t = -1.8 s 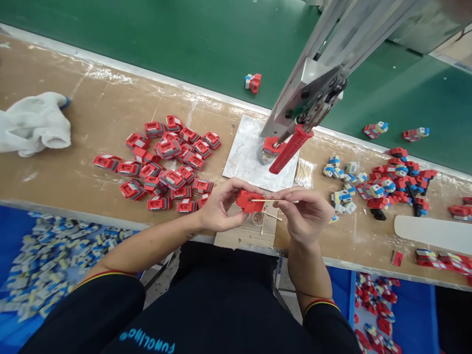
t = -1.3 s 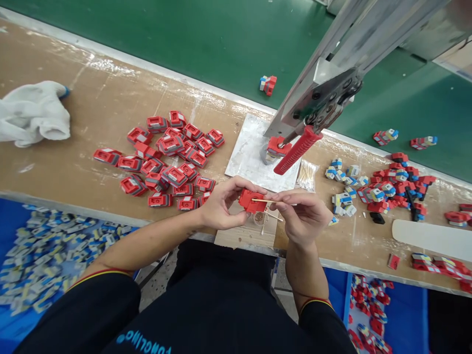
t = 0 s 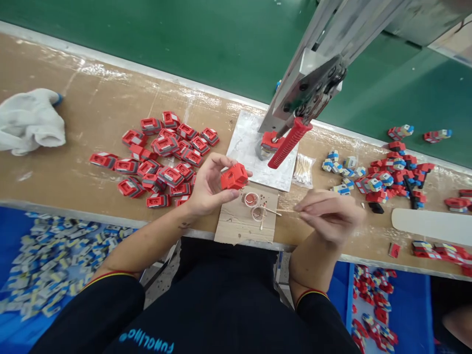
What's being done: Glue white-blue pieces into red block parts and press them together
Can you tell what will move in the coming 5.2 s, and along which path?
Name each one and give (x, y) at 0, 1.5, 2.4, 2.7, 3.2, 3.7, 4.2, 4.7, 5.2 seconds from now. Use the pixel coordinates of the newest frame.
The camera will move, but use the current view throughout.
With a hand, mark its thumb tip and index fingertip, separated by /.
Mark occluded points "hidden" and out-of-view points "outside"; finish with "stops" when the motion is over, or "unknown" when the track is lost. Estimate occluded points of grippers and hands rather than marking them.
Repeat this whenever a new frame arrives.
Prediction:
red block part: (234, 177) (247, 198) (251, 206) (250, 205) (246, 199) (246, 196) (247, 201) stops
cotton swab: (286, 210) (278, 211) (266, 207) (270, 205) (281, 212) (272, 211) (271, 201) (263, 208) (261, 209)
left hand: (241, 197)/(229, 168) (254, 211)/(254, 193) (260, 214)/(258, 201) (258, 211)/(258, 198) (254, 203)/(253, 193) (255, 202)/(253, 192) (255, 205)/(256, 195) (254, 206)/(255, 196) (255, 211)/(254, 196)
right hand: (295, 211)/(301, 215) (284, 213)/(289, 218) (269, 211)/(277, 217) (275, 206)/(284, 217) (282, 213)/(289, 223) (275, 212)/(280, 219) (274, 204)/(282, 211) (270, 212)/(276, 218) (259, 222)/(258, 220)

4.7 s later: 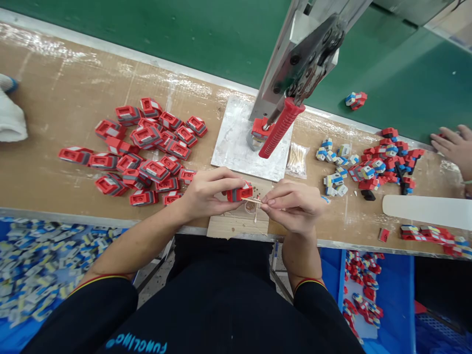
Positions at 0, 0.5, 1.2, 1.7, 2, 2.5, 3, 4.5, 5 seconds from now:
red block part: (239, 193) (239, 191) (238, 186) (241, 197) (244, 203) (239, 207) (240, 208) (234, 242) (230, 225)
cotton swab: (254, 201) (254, 200) (265, 206) stops
white-blue piece: hidden hidden (324, 150) (342, 167) (311, 203) (280, 211) (248, 213) (248, 252) hidden
left hand: (245, 198)/(246, 188) (246, 203)/(244, 188) (243, 199)/(240, 177) (247, 212)/(247, 187) (247, 223)/(252, 192) (249, 229)/(246, 200) (248, 214)/(247, 201) (240, 253)/(247, 243) (243, 265)/(246, 213)
right hand: (262, 204)/(268, 210) (252, 215)/(251, 212) (321, 162)/(318, 151) (338, 168)/(337, 161) (322, 212)/(320, 198) (283, 220)/(285, 204) (237, 220)/(248, 209) (246, 275)/(241, 199) (236, 233)/(266, 201)

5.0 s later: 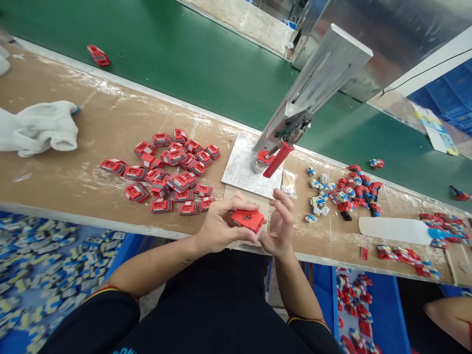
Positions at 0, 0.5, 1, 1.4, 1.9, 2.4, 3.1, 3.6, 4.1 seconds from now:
red block part: (247, 219) (233, 182) (242, 157) (238, 156) (253, 156) (263, 156) (266, 155) (266, 157) (261, 155)
assembled red and white-blue block: (264, 157) (264, 157) (264, 157) (266, 157) (301, 137) (322, 136) stops
red press lever handle: (278, 160) (277, 160) (381, 32) (376, 37) (376, 37) (376, 37) (313, 175) (291, 181) (285, 156)
left hand: (258, 246)/(257, 213) (246, 199)/(236, 177) (252, 170)/(243, 151) (248, 170)/(235, 151) (265, 168)/(250, 151) (271, 169)/(263, 154) (273, 168)/(270, 153) (274, 167)/(269, 153) (267, 164)/(265, 155)
right hand: (245, 234)/(271, 206) (266, 194)/(266, 181) (438, 55)/outside (264, 163)/(273, 155) (298, 127)/(301, 130) (432, 59)/(426, 21) (339, 189)/(282, 179) (337, 191)/(274, 182) (236, 186)/(249, 187)

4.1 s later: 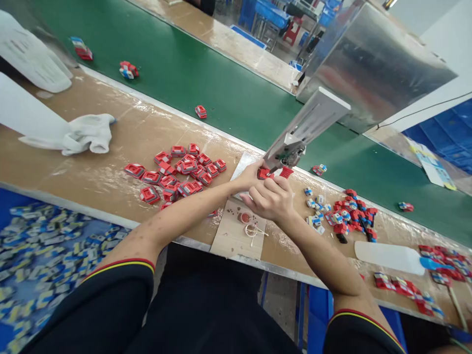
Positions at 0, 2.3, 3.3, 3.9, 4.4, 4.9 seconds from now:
cardboard sheet: (240, 231) (240, 231) (243, 233) (245, 225) (247, 215) (247, 216)
left hand: (268, 181)/(267, 174) (224, 196)/(218, 191) (273, 164)/(267, 163) (277, 158)/(267, 159) (274, 149)/(267, 151) unknown
right hand: (240, 198)/(250, 201) (262, 276)/(272, 272) (255, 253)/(248, 252) (256, 244)/(250, 244) (256, 231)/(252, 232) (255, 231)/(251, 230)

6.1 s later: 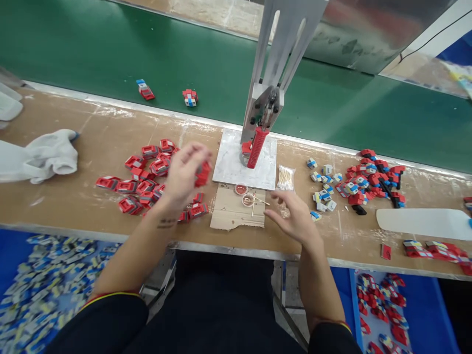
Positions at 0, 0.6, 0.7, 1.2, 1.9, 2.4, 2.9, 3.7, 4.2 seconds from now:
cotton swab: (261, 202) (257, 199) (256, 198) (251, 195) (255, 195) (255, 196) (243, 195) (245, 199) (248, 201)
red block part: (201, 174) (231, 186) (232, 188) (233, 196) (234, 196) (231, 194) stops
left hand: (213, 149)/(212, 151) (236, 196)/(233, 180) (235, 198)/(233, 185) (238, 203)/(240, 190) (238, 204)/(240, 191) (234, 199)/(237, 189) (238, 203)/(240, 193) (234, 202)/(240, 193) (233, 199)/(236, 191)
right hand: (264, 211)/(265, 200) (244, 203)/(240, 207) (245, 202)/(242, 207) (261, 191)/(264, 193) (262, 191)/(264, 193) (256, 196)/(259, 198) (248, 195)/(252, 198) (252, 197)/(254, 200) (251, 199)/(252, 205)

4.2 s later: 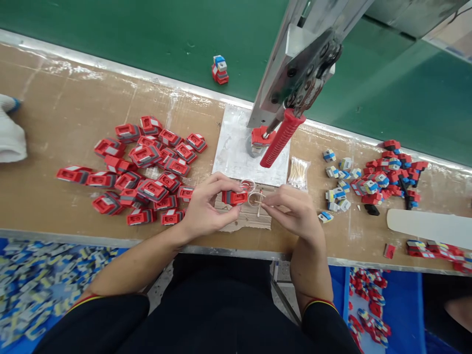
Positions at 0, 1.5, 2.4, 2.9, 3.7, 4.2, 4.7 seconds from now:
cotton swab: (255, 202) (255, 207) (252, 206) (250, 212) (253, 212) (269, 199) (270, 199)
red block part: (235, 197) (238, 202) (239, 205) (239, 205) (238, 205) (241, 209) (234, 199)
left hand: (238, 202)/(244, 193) (241, 205)/(249, 198) (245, 210)/(251, 202) (244, 210)/(252, 203) (243, 209)/(253, 203) (245, 216)/(249, 209) (243, 209)/(243, 195)
right hand: (261, 202)/(262, 210) (261, 211)/(268, 220) (264, 212)/(265, 219) (266, 218)/(261, 224) (269, 215)/(258, 223) (272, 212)/(272, 215) (359, 202)/(356, 198)

